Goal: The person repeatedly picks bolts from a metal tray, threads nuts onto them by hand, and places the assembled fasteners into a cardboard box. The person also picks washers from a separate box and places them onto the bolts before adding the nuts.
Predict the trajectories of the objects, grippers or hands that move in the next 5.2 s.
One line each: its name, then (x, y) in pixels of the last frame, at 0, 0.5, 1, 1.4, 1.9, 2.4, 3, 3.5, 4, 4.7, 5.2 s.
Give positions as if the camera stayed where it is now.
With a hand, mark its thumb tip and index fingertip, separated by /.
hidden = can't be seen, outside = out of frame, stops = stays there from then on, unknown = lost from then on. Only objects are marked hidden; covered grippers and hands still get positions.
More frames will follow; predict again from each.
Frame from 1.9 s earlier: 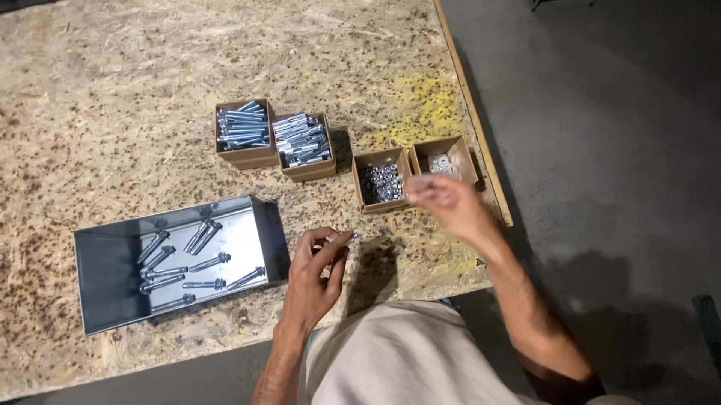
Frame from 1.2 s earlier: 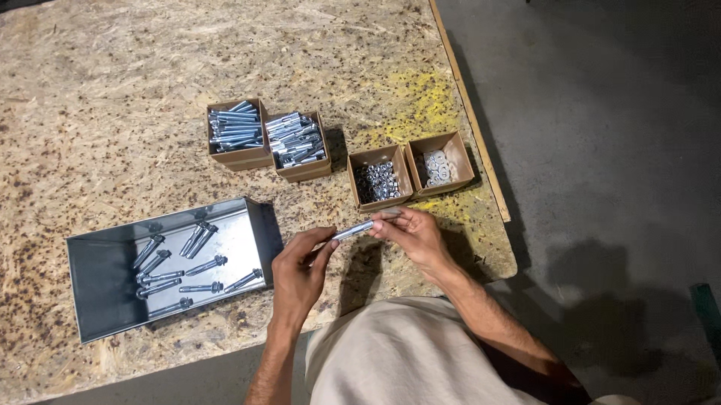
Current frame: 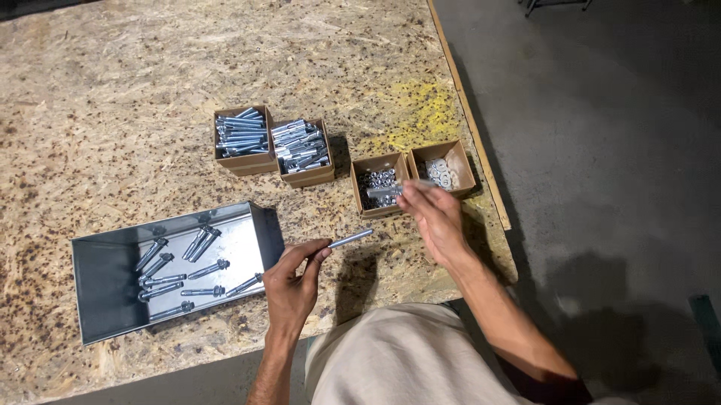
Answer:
long steel bolt: (346, 240) (330, 249) (326, 244) (326, 242) (334, 231) (346, 235) (227, 143) hidden hidden hidden hidden
steel anchor sleeve: (385, 191) (300, 125) (299, 126) hidden hidden hidden hidden hidden hidden hidden hidden
long steel bolt: (195, 244) (195, 244) (195, 244) (195, 244) (195, 244) (195, 244) hidden hidden hidden hidden (173, 248)
steel anchor sleeve: (193, 246) (193, 246) (193, 246) (193, 246) (193, 246) (193, 246) hidden hidden hidden hidden (173, 245)
left hand: (327, 250)/(329, 243) (312, 262)/(312, 255) (307, 260)/(306, 248) (308, 259)/(305, 246) (317, 245)/(316, 237) (328, 247)/(328, 239) (214, 140)/(211, 134) (195, 148)/(197, 134) (182, 195)/(183, 213) (189, 249)/(198, 241) (183, 252)/(170, 238)
right hand: (410, 193)/(408, 180) (303, 125)/(305, 118) (306, 126)/(309, 125) (326, 91)/(320, 127) (390, 175)/(381, 173) (445, 211)/(435, 211) (438, 213)/(426, 213) (439, 207)/(427, 206) (432, 214)/(421, 214) (438, 229)/(422, 229) (484, 234)/(440, 241)

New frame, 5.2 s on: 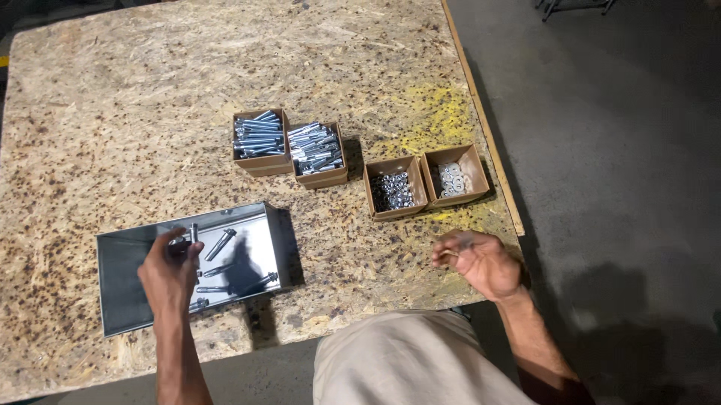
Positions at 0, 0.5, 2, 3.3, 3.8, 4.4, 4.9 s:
long steel bolt: (193, 244) (350, 240) (363, 255) stops
steel anchor sleeve: (193, 242) (348, 240) (362, 255) stops
left hand: (202, 248)/(190, 235) (353, 248)/(334, 227) (377, 262)/(378, 245) stops
right hand: (498, 237)/(453, 243) (389, 259)/(387, 234) (388, 255)/(386, 237) (388, 255)/(384, 237) (391, 244)/(386, 243) (392, 256)/(391, 238) (389, 254)/(387, 240)

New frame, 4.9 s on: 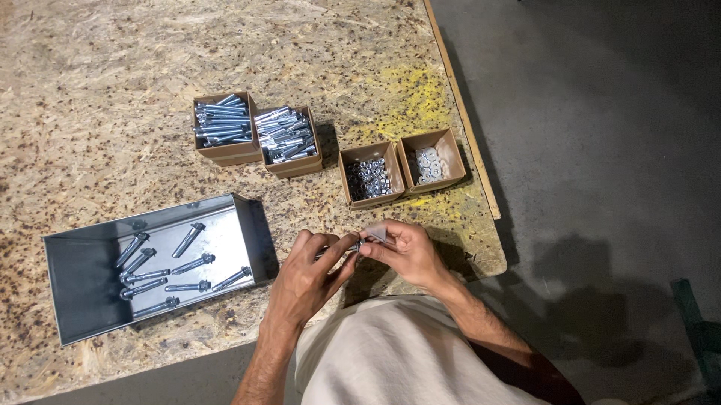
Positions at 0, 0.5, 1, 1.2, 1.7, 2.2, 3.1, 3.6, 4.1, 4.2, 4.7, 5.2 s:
long steel bolt: (338, 250) (340, 250) (340, 247) (340, 247) (327, 246) (323, 247) (334, 251) (335, 251) (330, 241) (330, 244) (204, 134) (212, 124)
steel anchor sleeve: (337, 250) (339, 250) (338, 248) (337, 248) (325, 247) (321, 249) (332, 251) (340, 250) (354, 238) (356, 239) (401, 193) (418, 210)
small hex nut: (362, 245) (363, 245) (363, 242) (363, 241) (398, 185) hidden hidden hidden hidden hidden hidden hidden
flat metal washer: (357, 246) (359, 247) (358, 243) (358, 244) (344, 241) (340, 242) (443, 155) hidden hidden hidden hidden hidden
left hand: (355, 258)/(356, 242) (356, 257)/(357, 240) (356, 256)/(356, 239) (355, 256)/(356, 239) (343, 254)/(344, 239) (339, 255)/(339, 238) (341, 258)/(347, 245) (349, 257)/(352, 230) (336, 248)/(338, 237) (337, 249)/(339, 238) (189, 136)/(190, 136) (195, 127)/(192, 118)
right hand: (365, 246)/(362, 231) (368, 241)/(364, 239) (369, 246)/(365, 228) (366, 246)/(363, 229) (399, 196)/(400, 180) (380, 191)/(373, 184) (440, 172)/(446, 150) (356, 252)/(353, 246) (375, 236)/(369, 230) (377, 237)/(371, 230) (422, 201)/(415, 191) (437, 213)/(430, 210)

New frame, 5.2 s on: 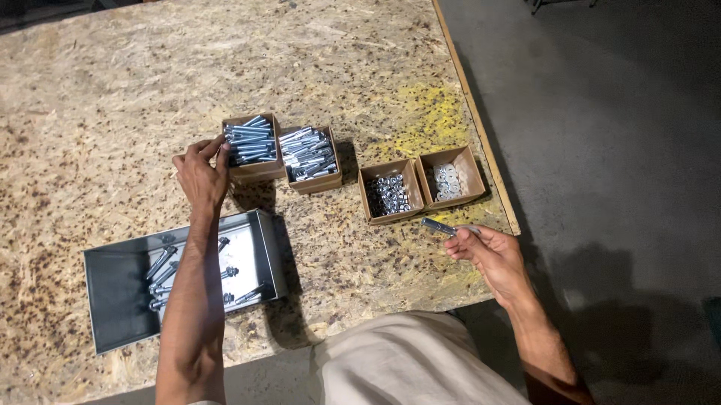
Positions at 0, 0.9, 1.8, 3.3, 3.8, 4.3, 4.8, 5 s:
steel anchor sleeve: (440, 227) (425, 218) (303, 134) hidden hidden hidden hidden hidden
long steel bolt: (214, 253) (214, 253) (214, 253) (206, 250) (341, 271) (367, 277) (365, 269) (367, 268)
steel anchor sleeve: (212, 256) (212, 256) (212, 256) (204, 252) (342, 271) (366, 277) (362, 269) (363, 269)
small hex nut: (225, 241) (225, 241) (225, 241) hidden (356, 261) (388, 270) (386, 262) (388, 262)
flat metal washer: hidden hidden hidden hidden (354, 263) (384, 274) (382, 264) (384, 264)
left hand: (226, 146)/(223, 138) (311, 221)/(316, 211) (290, 273)/(274, 240) (201, 254)/(205, 250) (340, 281)/(343, 265) (386, 283)/(382, 266) (379, 275)/(379, 256) (377, 276)/(381, 255)
right hand: (460, 231)/(452, 227) (442, 227)/(438, 219) (317, 136)/(310, 131) (483, 253)/(472, 248) (381, 278)/(376, 258) (392, 273)/(386, 266) (396, 265)/(391, 245) (394, 270)/(390, 256)

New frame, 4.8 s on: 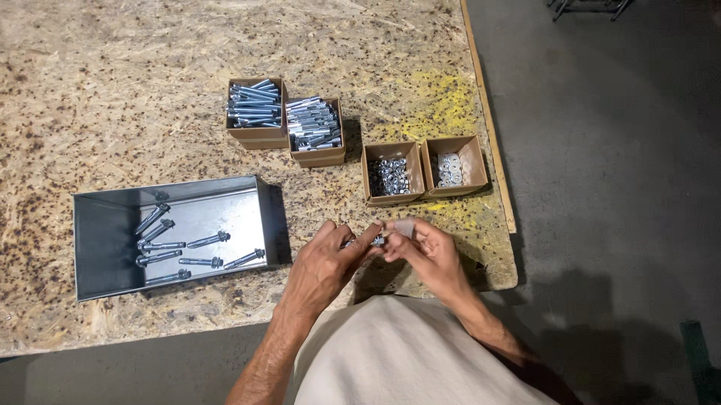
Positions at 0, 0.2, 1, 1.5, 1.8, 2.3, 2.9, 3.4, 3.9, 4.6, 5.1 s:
small hex nut: (381, 241) (383, 240) (384, 236) (380, 241) (383, 241) (376, 244) (383, 240) (375, 243) (415, 173) hidden hidden
flat metal washer: (376, 241) (378, 241) (379, 237) (376, 240) (378, 241) (372, 244) (379, 240) (371, 243) (360, 241) (398, 223) hidden
left hand: (373, 252)/(375, 233) (370, 253)/(376, 232) (377, 246)/(379, 229) (368, 250)/(373, 233) (369, 253)/(378, 236) (367, 255)/(375, 238) (376, 252)/(380, 232) (368, 257)/(373, 231) (359, 253)/(359, 229) (362, 258)/(361, 227) (351, 246)/(355, 221)
right hand: (391, 243)/(387, 224) (387, 249)/(385, 234) (385, 247)/(390, 223) (388, 232)/(378, 233) (382, 247)/(381, 233) (379, 250)/(382, 230) (382, 248)/(388, 226) (378, 250)/(375, 233) (414, 181)/(418, 166) (393, 240)/(388, 223) (440, 187)/(440, 168)

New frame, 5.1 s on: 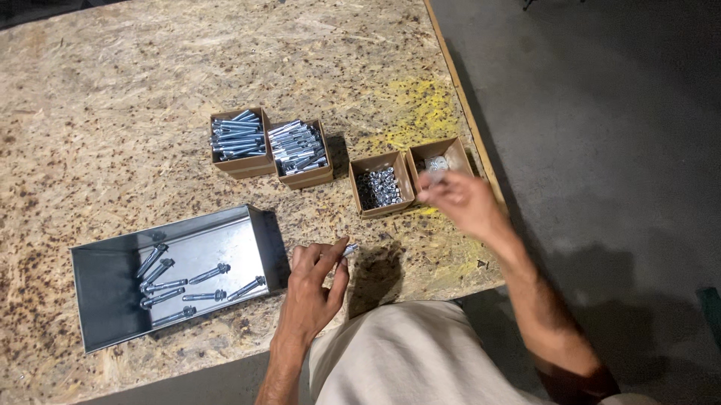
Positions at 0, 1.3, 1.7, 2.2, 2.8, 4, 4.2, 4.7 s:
long steel bolt: (337, 255) (333, 243) (333, 243) (322, 256) (320, 247) (335, 211) (363, 191) (408, 163)
steel anchor sleeve: (337, 255) (403, 206) (422, 189) (300, 122) (282, 123) (280, 36) stops
left hand: (344, 264)/(345, 238) (319, 259)/(317, 244) (319, 261)/(315, 247) (306, 273)/(304, 259) (304, 264)/(301, 251) (323, 224)/(324, 216) (354, 197)/(352, 190) (350, 223)/(346, 205)
right hand: (425, 194)/(423, 174) (420, 210)/(417, 204) (443, 191)/(440, 175) (325, 120)/(327, 109) (301, 123)/(305, 119) (335, 167)/(331, 168) (377, 190)/(369, 183) (413, 172)/(410, 167)

